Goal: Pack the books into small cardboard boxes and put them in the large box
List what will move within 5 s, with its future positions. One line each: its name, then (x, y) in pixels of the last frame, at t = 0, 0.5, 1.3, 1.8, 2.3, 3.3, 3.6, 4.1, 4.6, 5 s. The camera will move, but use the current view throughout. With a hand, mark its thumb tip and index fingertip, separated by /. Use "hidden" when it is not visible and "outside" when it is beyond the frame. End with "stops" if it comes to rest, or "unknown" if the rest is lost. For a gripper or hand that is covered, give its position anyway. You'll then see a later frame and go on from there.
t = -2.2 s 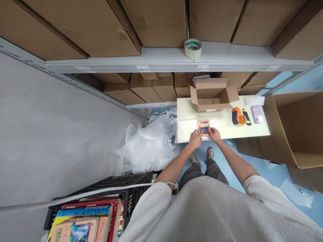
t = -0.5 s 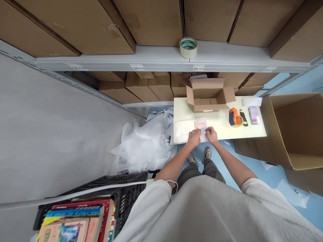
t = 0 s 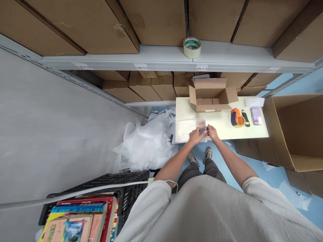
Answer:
small pink book: (201, 128) (191, 129) (207, 129) (211, 130) (206, 130) (204, 130) (208, 129) (198, 129) (202, 129) (193, 131)
white foam wrap sheet: (189, 130) (189, 129) (194, 130) (194, 132) (190, 131) (201, 129) (206, 129) (199, 129) (202, 129) (193, 131)
left hand: (205, 132)/(202, 131) (187, 131)/(189, 132) (199, 134)/(202, 132) (194, 133)/(194, 123) (206, 130)/(206, 131) (201, 135)/(201, 130) (204, 133)/(205, 130) (193, 131)/(192, 128) (199, 134)/(199, 129) (184, 131)/(185, 130)
right hand: (207, 124)/(206, 129) (198, 129)/(198, 129) (212, 130)/(213, 130) (216, 131)/(217, 130) (207, 128)/(208, 129) unknown

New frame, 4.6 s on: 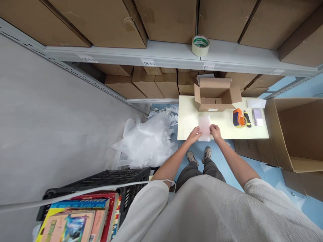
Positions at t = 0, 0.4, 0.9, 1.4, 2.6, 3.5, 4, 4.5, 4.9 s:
small pink book: (204, 128) (195, 130) (194, 131) (202, 130) hidden hidden hidden hidden hidden
white foam wrap sheet: (204, 128) (193, 130) (191, 131) (203, 130) outside (249, 72) (258, 81) stops
left hand: (202, 133)/(201, 127) (186, 130)/(188, 128) (188, 134)/(188, 130) (198, 136)/(199, 131) (215, 107)/(214, 106) (206, 94)/(202, 90) unknown
right hand: (210, 126)/(210, 126) (202, 127)/(202, 127) (200, 131)/(200, 129) (207, 131)/(208, 130) (235, 106)/(232, 104) (229, 93)/(227, 88) (238, 92)/(236, 92) (229, 103)/(230, 100) (230, 104)/(231, 97)

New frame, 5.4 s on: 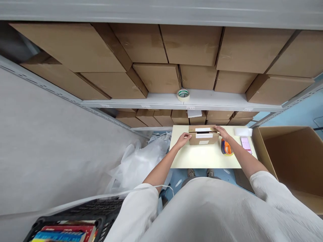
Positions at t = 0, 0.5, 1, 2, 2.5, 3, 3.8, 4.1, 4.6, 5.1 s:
orange and blue tape dispenser: (227, 147) (227, 147) (225, 145) (223, 131) (208, 128) (210, 129) (206, 130) (206, 130) stops
left hand: (192, 136)/(190, 135) (197, 138)/(199, 134) (199, 139)/(200, 133) (198, 140)/(200, 133) (197, 140)/(199, 133) (196, 134)/(198, 130) (196, 130)/(192, 125) (188, 129)/(182, 125) (184, 131)/(180, 128) (191, 133)/(187, 131)
right hand: (215, 128)/(213, 129) (214, 134)/(214, 130) (224, 143)/(225, 145) (231, 133)/(228, 130) (215, 128)/(214, 126) (216, 136)/(217, 129) (214, 137)/(213, 130) (214, 135)/(212, 129) (212, 133)/(211, 127) (211, 132)/(210, 126)

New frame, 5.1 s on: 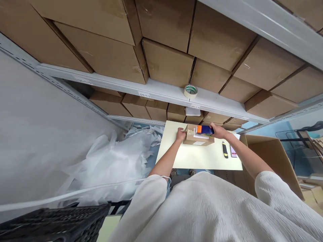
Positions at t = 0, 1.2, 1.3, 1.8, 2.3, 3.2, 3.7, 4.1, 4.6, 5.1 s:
orange and blue tape dispenser: (205, 130) (220, 134) (224, 135) (226, 137) (217, 136) (216, 135) (223, 142) (226, 140) (226, 107) (223, 103)
left hand: (186, 132)/(183, 129) (191, 136)/(195, 129) stops
right hand: (210, 135)/(210, 129) (227, 138)/(226, 135) (229, 138)/(229, 136) (233, 139)/(229, 137) (222, 139)/(217, 133) (220, 137)/(215, 132) (223, 139)/(226, 138) (228, 144)/(230, 142) (232, 113)/(230, 106) (228, 110)/(227, 102)

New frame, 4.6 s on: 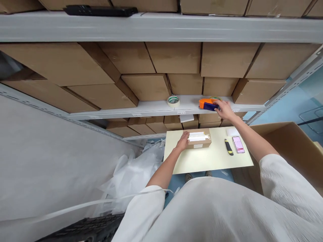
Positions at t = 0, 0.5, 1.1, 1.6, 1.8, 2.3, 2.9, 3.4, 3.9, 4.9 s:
left hand: (189, 140)/(190, 132) (190, 140)/(190, 133) (191, 144)/(193, 136) (193, 145)/(193, 136) (199, 143)/(200, 136) (224, 141)/(226, 137) (227, 139)/(227, 135) (226, 138)/(227, 136) (231, 130)/(230, 127) (222, 128)/(220, 125)
right hand: (215, 109)/(212, 103) (212, 106)/(210, 99) (193, 145)/(193, 137) (202, 145)/(204, 136) (214, 145)/(215, 138) (237, 140)/(236, 137) (227, 133)/(228, 132) (230, 132)/(229, 132) (234, 129)/(233, 129) (247, 127)/(246, 128)

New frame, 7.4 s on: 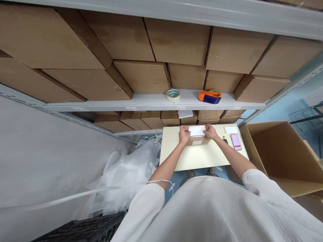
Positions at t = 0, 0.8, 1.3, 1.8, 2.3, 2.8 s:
small cardboard box: (197, 135) (197, 135) (196, 135) (197, 139) (219, 134) (274, 140)
white shipping label: (197, 131) (197, 133) (196, 133) (197, 139) (219, 134) (278, 142)
left hand: (190, 132)/(186, 127) (190, 135)/(192, 130) (189, 138)/(191, 131) (192, 150)/(193, 132) (209, 142)/(215, 124) (261, 144)/(272, 134)
right hand: (204, 131)/(205, 127) (204, 132)/(201, 131) (200, 140)/(203, 130) (204, 151)/(202, 132) (225, 148)/(228, 128) (275, 156)/(290, 142)

